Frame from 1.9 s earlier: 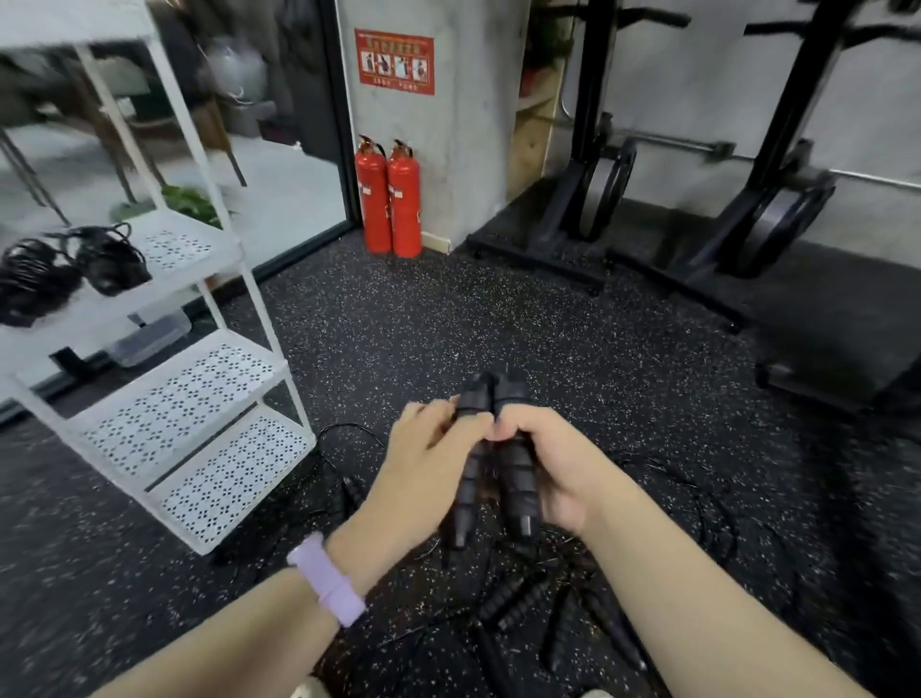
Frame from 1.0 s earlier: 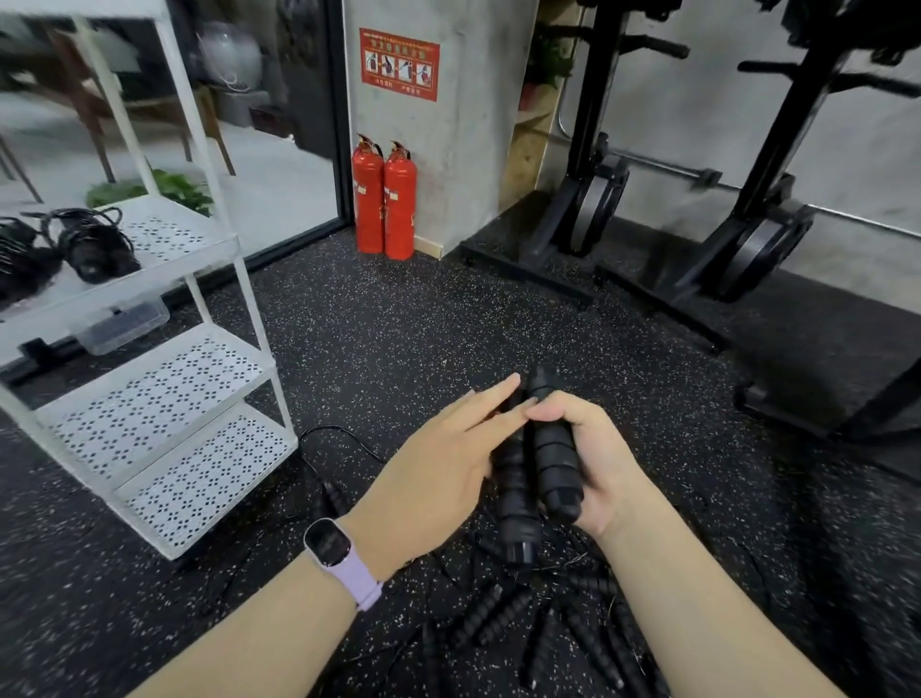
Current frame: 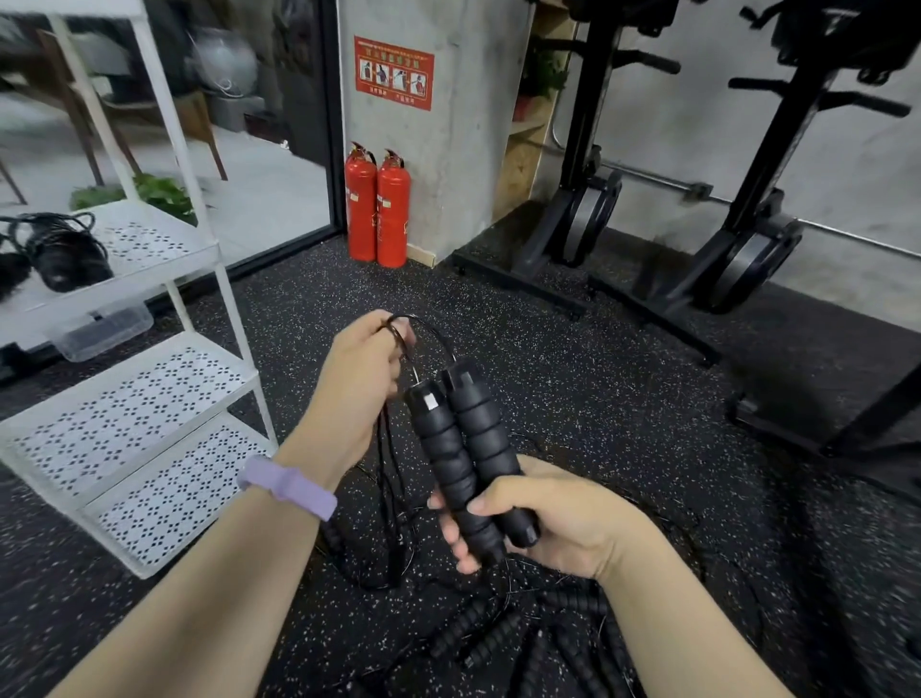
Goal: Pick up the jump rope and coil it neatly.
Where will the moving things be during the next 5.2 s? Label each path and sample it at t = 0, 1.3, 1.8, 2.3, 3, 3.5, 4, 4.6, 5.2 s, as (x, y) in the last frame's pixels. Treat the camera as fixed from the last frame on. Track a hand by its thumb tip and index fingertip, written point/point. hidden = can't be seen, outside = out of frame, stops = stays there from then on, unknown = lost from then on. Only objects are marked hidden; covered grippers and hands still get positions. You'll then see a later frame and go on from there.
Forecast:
black jump rope with foam handles: (469, 453) (477, 465) (448, 472) (460, 464) (431, 478) (451, 471) (450, 460) (450, 471) (479, 432)
left hand: (401, 324)/(413, 343) (472, 410)/(459, 452) (451, 437)/(443, 466) (464, 435)/(459, 457) (459, 431)/(437, 469) (465, 427)/(470, 450) (459, 422)/(417, 487) (465, 448)/(467, 454) (476, 443)/(424, 483)
right hand: (464, 514)/(423, 502) (473, 501)/(484, 486) (421, 510)/(469, 486) (449, 480)/(417, 498) (415, 505)/(445, 484) (449, 472)/(406, 510) (438, 491)/(454, 505) (457, 489)/(428, 505) (466, 464)/(463, 472)

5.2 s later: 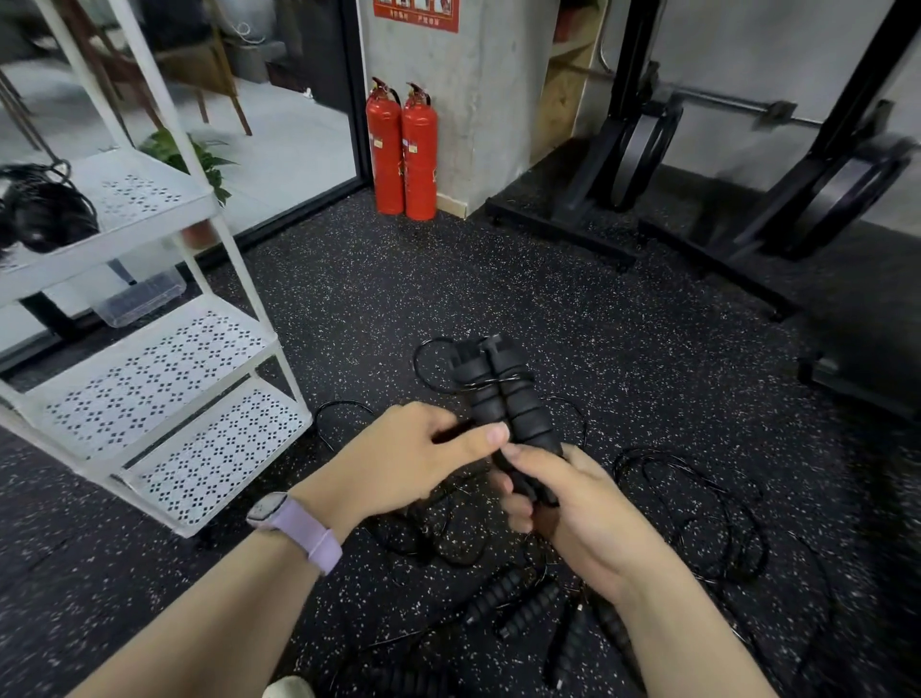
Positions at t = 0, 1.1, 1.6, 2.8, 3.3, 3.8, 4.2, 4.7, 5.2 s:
black jump rope with foam handles: (511, 410) (525, 406) (513, 407) (646, 387) (784, 407) (742, 399) (599, 388) (529, 413) (525, 465)
left hand: (506, 428)/(445, 469) (482, 483)/(433, 491) (446, 470)/(417, 477) unknown
right hand: (495, 450)/(491, 459) (505, 443)/(508, 446) (507, 447)/(508, 440) (626, 421)/(631, 422) (753, 441)/(768, 442) (711, 431)/(722, 426) (579, 425)/(573, 411) (530, 463)/(494, 438) (537, 503)/(509, 493)

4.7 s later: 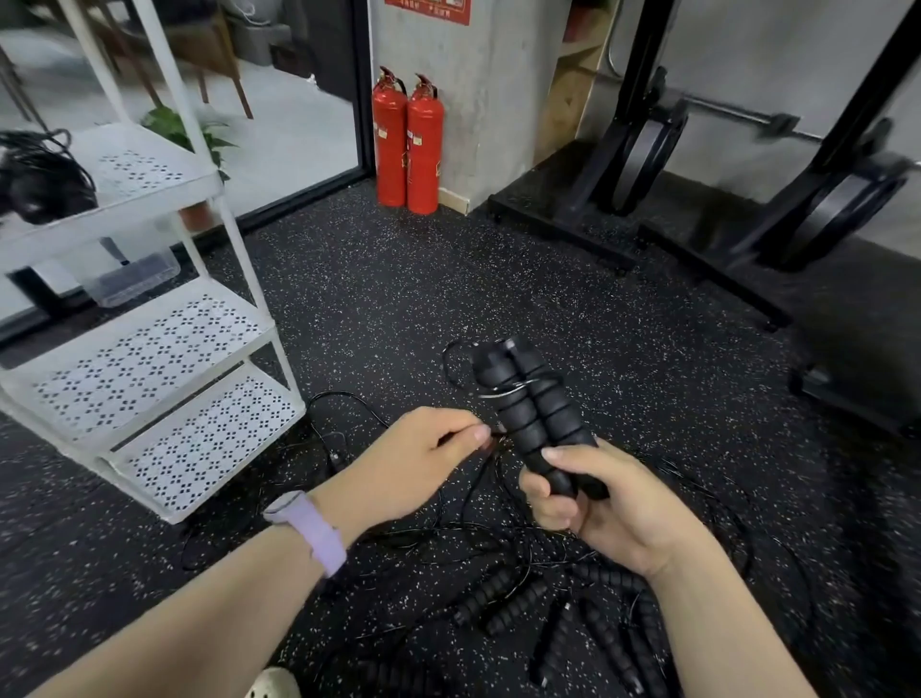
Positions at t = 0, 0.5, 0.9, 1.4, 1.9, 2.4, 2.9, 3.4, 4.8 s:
black jump rope with foam handles: (535, 410) (528, 462) (546, 448) (569, 419) (619, 395) (584, 399) (514, 421) (532, 434) (372, 449)
left hand: (484, 428)/(482, 462) (348, 346)/(368, 357) (306, 340)/(322, 349) (347, 353)/(354, 373) (377, 415)/(364, 440) (384, 418)/(393, 432) (508, 397)/(493, 389) (436, 422)/(405, 436) (359, 322)/(360, 344)
right hand: (536, 460)/(498, 434) (540, 500)/(510, 490) (559, 482)/(530, 482) (581, 441)/(537, 448) (615, 415)/(590, 401) (586, 419)/(558, 404) (515, 440)/(490, 438) (586, 418)/(604, 467) (420, 509)/(420, 527)

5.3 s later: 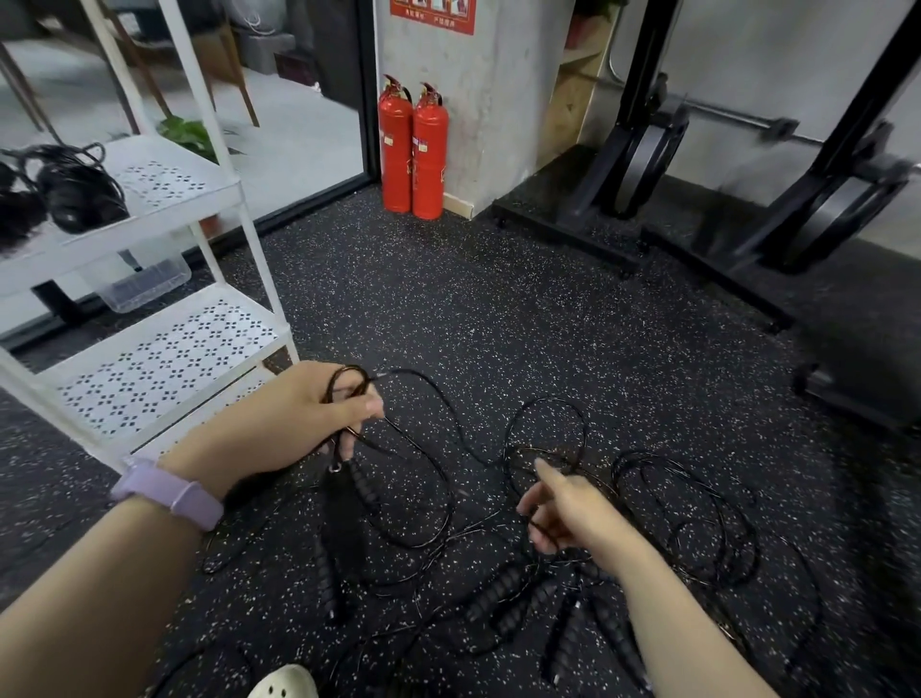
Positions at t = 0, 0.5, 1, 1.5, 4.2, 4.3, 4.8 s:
black jump rope with foam handles: (343, 496) (346, 505) (364, 514) (413, 441) (383, 474) (383, 473) (316, 479)
left hand: (384, 393)/(385, 415) (419, 352)/(420, 419) (442, 413)/(442, 425) (450, 462)/(427, 452) (407, 319)/(450, 314) (405, 322)/(450, 317) (362, 337)/(386, 354)
right hand: (538, 461)/(520, 512) (437, 424)/(401, 437) (446, 429)/(423, 435) (500, 405)/(479, 433) (524, 572)/(519, 577) (507, 544)/(495, 556) (511, 446)/(494, 450)

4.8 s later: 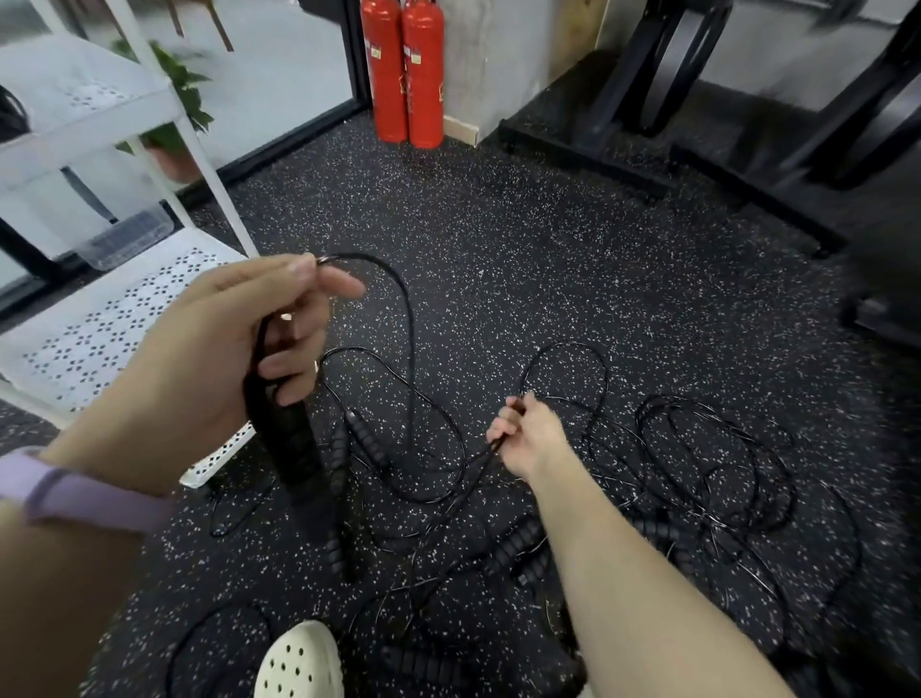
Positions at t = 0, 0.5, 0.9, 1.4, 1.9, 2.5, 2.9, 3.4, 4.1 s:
black jump rope with foam handles: (295, 453) (302, 482) (343, 502) (428, 577) (460, 487) (334, 460) (363, 487) (437, 451) (539, 477)
left hand: (319, 275)/(356, 298) (367, 358)/(380, 378) (471, 417)/(442, 430) (558, 364)/(536, 289) (448, 412)/(434, 458) (284, 407)/(278, 428) (353, 359)/(365, 420) (399, 321)/(400, 349) (431, 309)/(420, 380)
right hand: (528, 399)/(508, 405) (594, 145)/(606, 227) outside unknown

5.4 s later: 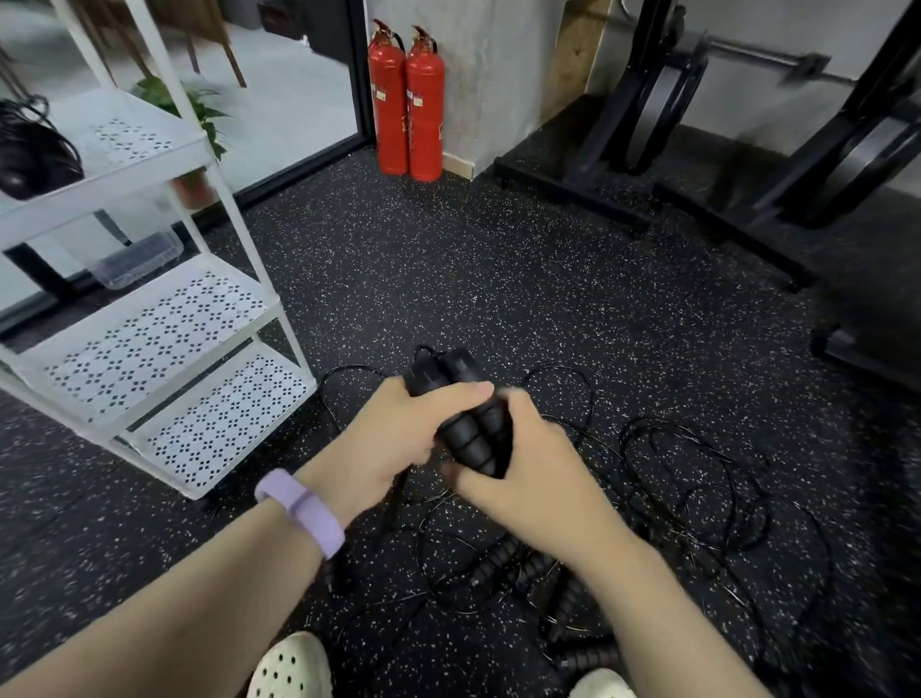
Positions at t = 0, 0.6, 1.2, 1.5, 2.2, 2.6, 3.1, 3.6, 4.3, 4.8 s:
black jump rope with foam handles: (468, 417) (494, 400) (467, 408) (484, 412) (458, 430) (470, 414) (465, 396) (461, 401) (473, 381) (464, 392)
left hand: (490, 385)/(474, 407) (487, 369)/(451, 428) (485, 393)/(484, 419) (500, 381)/(509, 401) (485, 399)/(454, 422) (490, 396)/(482, 410) (504, 387)/(465, 436) (503, 396)/(495, 408) (486, 397)/(467, 429) (483, 388)/(479, 418)
right hand: (448, 466)/(480, 426) (485, 458)/(502, 462) (438, 478)/(486, 445) (489, 417)/(440, 464) (440, 459)/(475, 443) (489, 420)/(427, 460) (467, 443)/(482, 449) (473, 427)/(434, 468) (475, 421)/(496, 433) (476, 403)/(451, 436)

